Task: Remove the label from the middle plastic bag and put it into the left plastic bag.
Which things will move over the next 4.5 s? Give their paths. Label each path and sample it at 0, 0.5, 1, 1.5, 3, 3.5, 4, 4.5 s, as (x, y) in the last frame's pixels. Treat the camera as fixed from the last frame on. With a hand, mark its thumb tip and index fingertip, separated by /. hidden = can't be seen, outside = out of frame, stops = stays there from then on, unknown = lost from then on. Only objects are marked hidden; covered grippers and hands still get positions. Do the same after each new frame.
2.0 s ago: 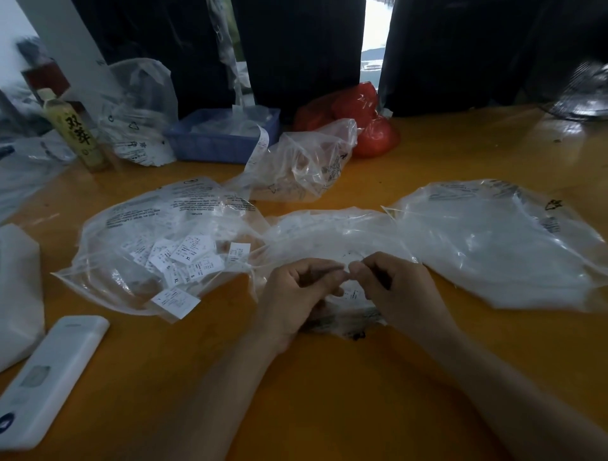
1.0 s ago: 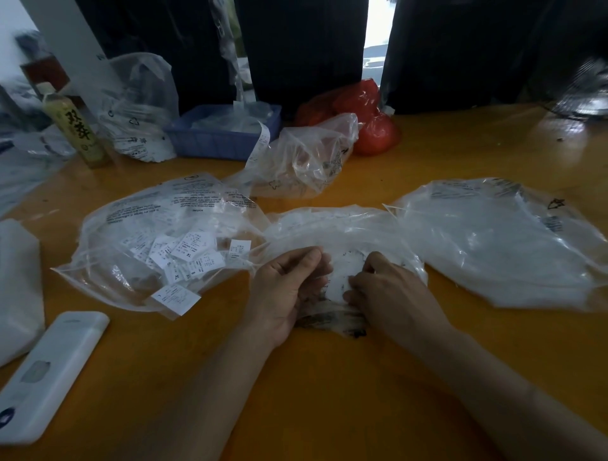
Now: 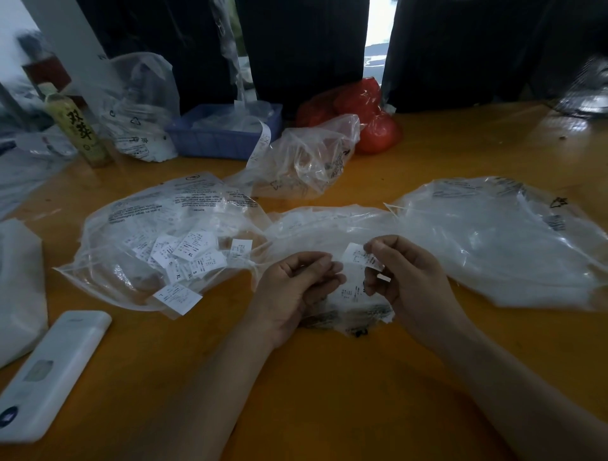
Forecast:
white printed label: (361, 257) (366, 254) (387, 238) (374, 248) (363, 260) (357, 265) (356, 266) (346, 263)
left hand: (329, 262)/(333, 257) (327, 261)/(333, 252) (328, 260)/(334, 255) (332, 265)/(333, 253) (335, 264)/(337, 255) (329, 258)/(332, 252) (338, 262)/(337, 247) (341, 266)/(338, 247)
right hand: (373, 248)/(368, 259) (371, 254)/(365, 251) (378, 244)/(378, 254) (372, 252)/(369, 258) (364, 259)/(365, 257) (360, 265)/(361, 263) (359, 262)/(359, 256) (359, 260)/(358, 257)

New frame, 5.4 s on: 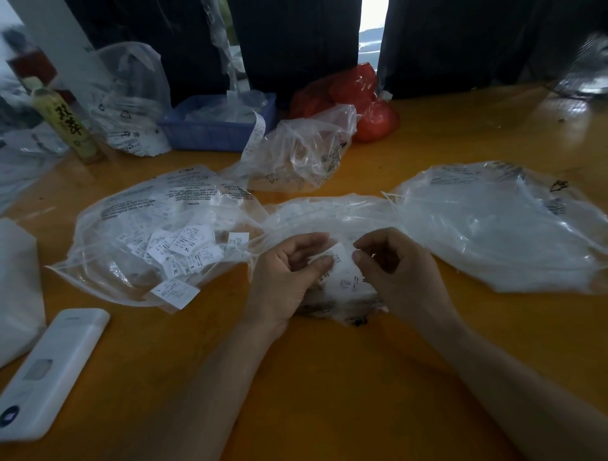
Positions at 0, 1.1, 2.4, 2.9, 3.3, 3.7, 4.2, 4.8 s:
white printed label: (332, 259) hidden (197, 246) stops
small clear plastic sleeve: (332, 259) hidden (197, 246) stops
small clear plastic sleeve: hidden hidden (352, 253) (343, 255) (348, 251) (329, 251) stops
left hand: (333, 255)/(329, 233) (204, 228)/(200, 239) (346, 253)/(345, 255) (335, 251)/(336, 251) (341, 253)/(338, 245) (320, 252)/(315, 239) (320, 245)/(321, 237) (319, 244)/(322, 238)
right hand: (355, 252)/(358, 247) (484, 225)/(477, 231) (354, 252)/(359, 257) (363, 238)/(351, 249) (350, 253)/(351, 261) (349, 281)/(352, 261) (339, 282)/(352, 276) (379, 231)/(381, 230)

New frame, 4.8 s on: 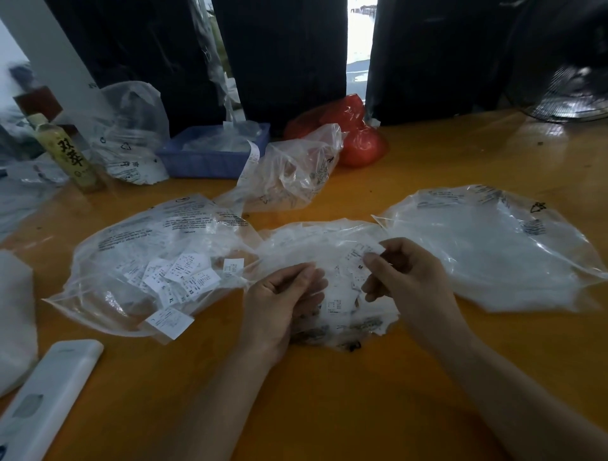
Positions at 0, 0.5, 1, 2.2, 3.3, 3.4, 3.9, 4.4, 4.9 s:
white printed label: (363, 253) (361, 253) (361, 264) (334, 284) (177, 267) (169, 268) (171, 274) stops
small clear plastic sleeve: (320, 274) (327, 278) (332, 278) (334, 282) (177, 267) (169, 268) (171, 274) stops
left hand: (311, 270)/(315, 263) (322, 280)/(319, 267) (327, 282)/(329, 266) (328, 278)/(330, 266) (170, 280)/(171, 277) (175, 279)/(169, 280) (246, 253)/(253, 253) (305, 275)/(324, 277) (309, 278)/(327, 278)
right hand: (368, 256)/(370, 254) (366, 261)/(367, 258) (358, 268)/(363, 261) (342, 282)/(340, 275) (476, 249)/(463, 229) (468, 255)/(455, 242) (445, 252)/(445, 253) (463, 224)/(461, 243) (447, 225)/(443, 226)

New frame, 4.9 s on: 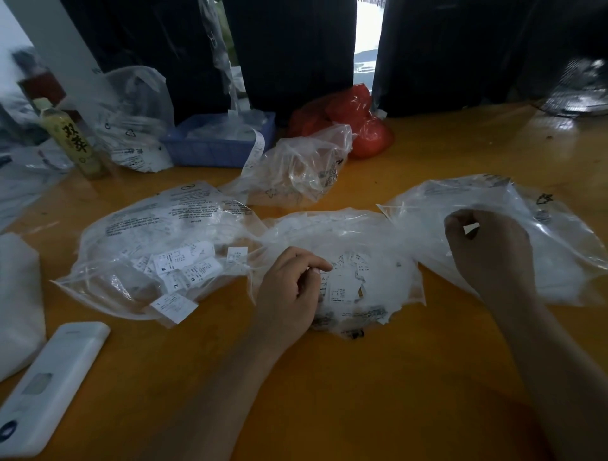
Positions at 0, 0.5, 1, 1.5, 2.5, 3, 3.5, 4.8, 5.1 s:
white printed label: hidden hidden hidden hidden hidden hidden (354, 279) (358, 257) (342, 267)
small clear plastic sleeve: (469, 228) (342, 271) (340, 273) (322, 265) (345, 263) (319, 263) (321, 264) (335, 264) (333, 267)
left hand: (313, 266)/(332, 267) (348, 275)/(337, 241) (332, 267)/(335, 263) (314, 263)/(316, 251) (341, 270)/(341, 261) (314, 256)/(312, 249) (313, 262)/(313, 252) (331, 264)/(331, 255) (323, 262)/(325, 252)
right hand: (453, 216)/(449, 217) (364, 272)/(364, 266) (348, 276)/(351, 261) (482, 220)/(476, 219) (347, 266)/(349, 266) (337, 291)/(334, 265) (341, 277)/(350, 268) (364, 253)/(365, 250) (353, 264)/(350, 259)

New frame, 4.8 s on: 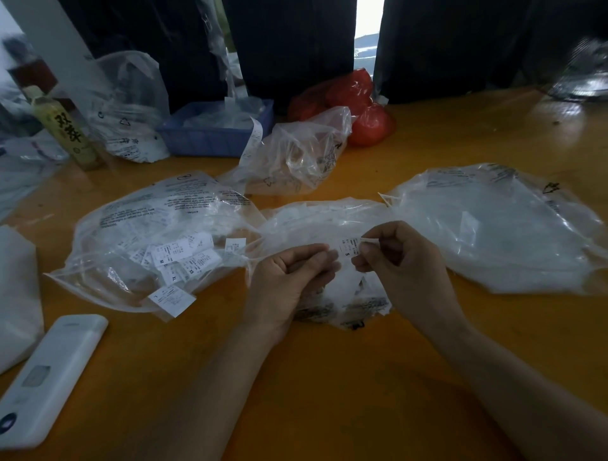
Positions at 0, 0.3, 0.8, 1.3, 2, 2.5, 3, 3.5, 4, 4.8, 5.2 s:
white printed label: (358, 247) (342, 258) (327, 264) (327, 252) (329, 254) (334, 256) (334, 258) (329, 263) (328, 258) (335, 257) (337, 256)
left hand: (330, 254)/(331, 246) (322, 252)/(324, 243) (323, 250)/(322, 241) (326, 255)/(320, 243) (327, 258)/(325, 251) (326, 259)/(325, 248) (327, 263)/(327, 252) (336, 266)/(337, 260) (332, 261)/(329, 256) (331, 258)/(326, 248) (334, 260)/(334, 251)
right hand: (364, 244)/(365, 240) (353, 254)/(350, 249) (342, 261)/(340, 253) (348, 256)/(350, 254) (349, 250)/(358, 259) (356, 248)/(358, 253) (356, 250)/(364, 240) (351, 255)/(351, 255) (349, 257)/(360, 259) (347, 255)/(343, 266) (353, 251)/(343, 254)

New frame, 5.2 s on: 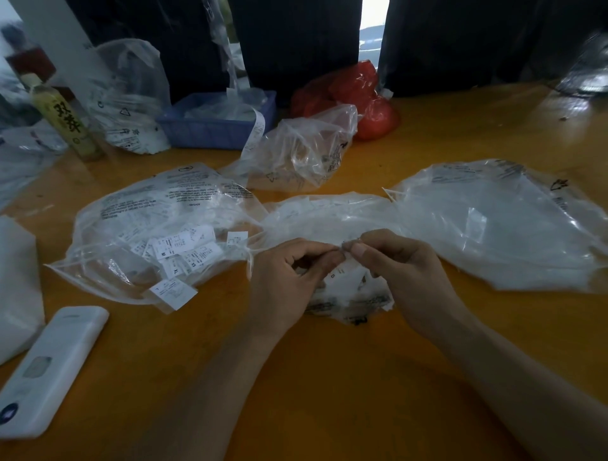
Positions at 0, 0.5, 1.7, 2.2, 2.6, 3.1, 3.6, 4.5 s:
white printed label: (342, 250) (340, 261) hidden (190, 245) stops
white printed label: hidden hidden (347, 277) (347, 277) (347, 277) (347, 277) (347, 277) (370, 257)
small clear plastic sleeve: (342, 250) (340, 261) hidden (190, 245) stops
small clear plastic sleeve: hidden hidden hidden hidden (346, 247) (341, 253) (325, 248) (328, 249)
left hand: (338, 254)/(338, 246) (335, 249)/(331, 242) (217, 233)/(206, 243) (307, 235)/(305, 243) (339, 238)/(344, 228) (335, 244)/(343, 244) (319, 244)/(318, 237) (319, 245)/(321, 241)
right hand: (358, 246)/(347, 249) (377, 230)/(358, 218) (472, 234)/(466, 221) (486, 200)/(476, 190) (359, 249)/(359, 227) (352, 248)/(359, 219) (359, 254)/(356, 241) (363, 266)/(357, 261)

